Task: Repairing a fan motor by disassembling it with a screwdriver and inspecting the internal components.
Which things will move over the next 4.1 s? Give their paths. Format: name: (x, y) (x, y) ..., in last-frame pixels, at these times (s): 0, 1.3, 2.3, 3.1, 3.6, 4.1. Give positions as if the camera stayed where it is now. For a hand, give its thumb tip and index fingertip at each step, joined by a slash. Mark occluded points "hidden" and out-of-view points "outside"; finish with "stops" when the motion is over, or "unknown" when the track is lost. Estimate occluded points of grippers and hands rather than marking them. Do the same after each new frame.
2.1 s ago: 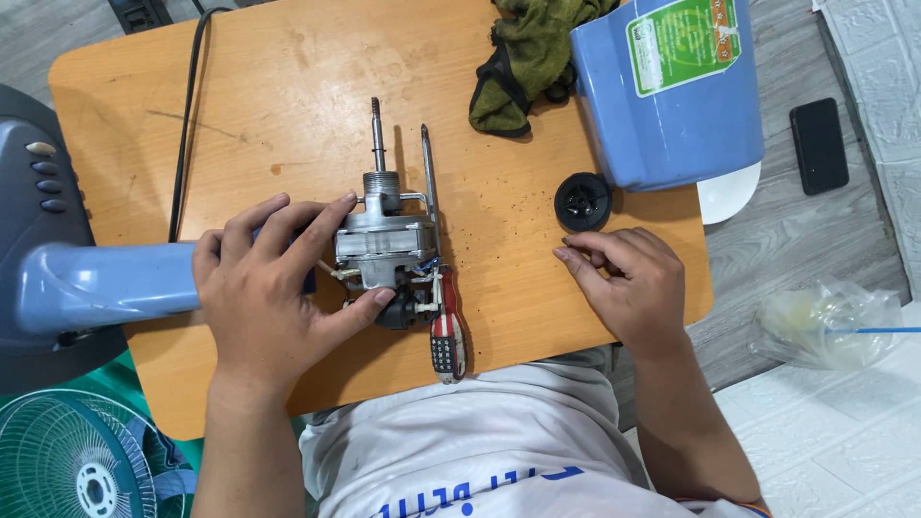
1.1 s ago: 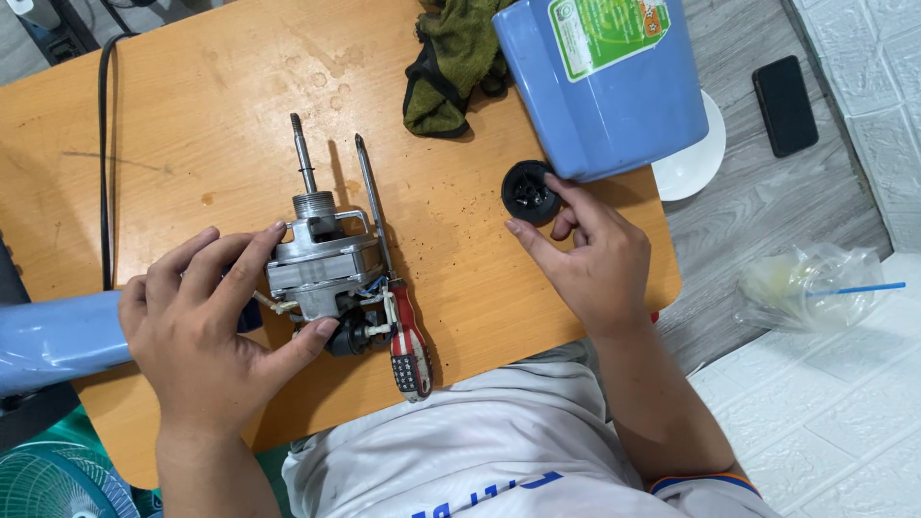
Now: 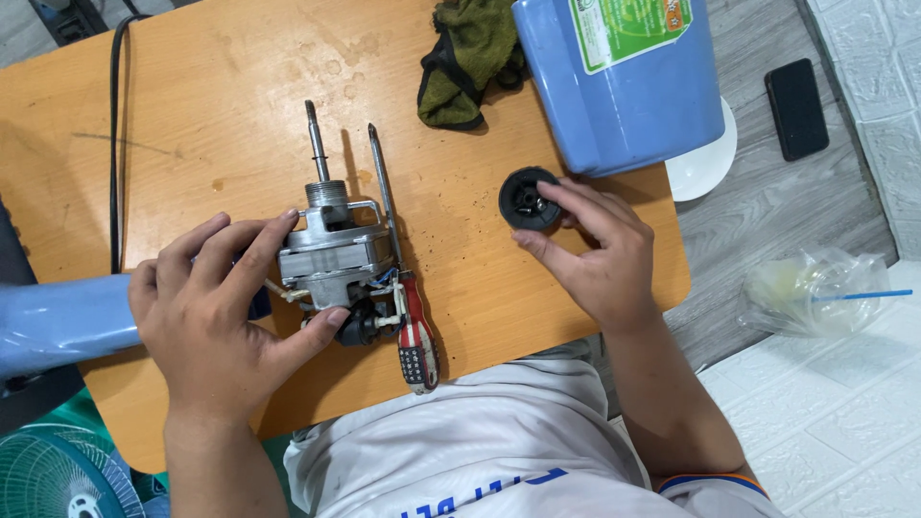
blue fan with exposed motor: (328, 262) (331, 247) outside outside hidden hidden
screwdriver with flag-pattern handle: (401, 269) (421, 262) (571, 255) (725, 189) (853, 31) (794, 132)
round black plastic knob: (530, 200) (550, 198) stops
left hand: (358, 300)/(289, 216) (373, 341)/(297, 190) outside unknown
right hand: (512, 239)/(543, 186) (437, 360)/(430, 319) (693, 338)/(634, 277) (795, 260)/(678, 268) (906, 135)/(816, 128) outside

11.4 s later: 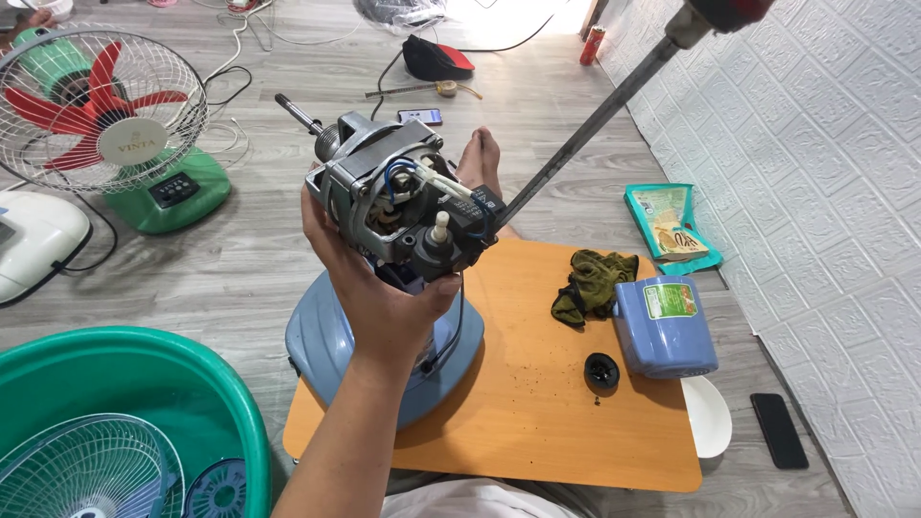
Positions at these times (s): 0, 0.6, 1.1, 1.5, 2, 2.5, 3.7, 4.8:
screwdriver with flag-pattern handle: (640, 79) (636, 87) (642, 84) (696, 94) (773, 287) (541, 444) (502, 398) (505, 403)
left hand: (460, 278)/(318, 181) (452, 277)/(309, 186) (448, 285)/(312, 186) (447, 283)/(311, 189) (449, 311)/(343, 234) (489, 464)/(486, 449) (470, 424)/(468, 423) (473, 425)/(470, 425)
right hand: outside/(896, 512) (815, 476)/(844, 454) (772, 431)/(801, 409) (798, 409)/(840, 380) (781, 455)/(834, 427) (597, 461)/(612, 423) (490, 262)/(500, 235) (500, 257)/(503, 240)

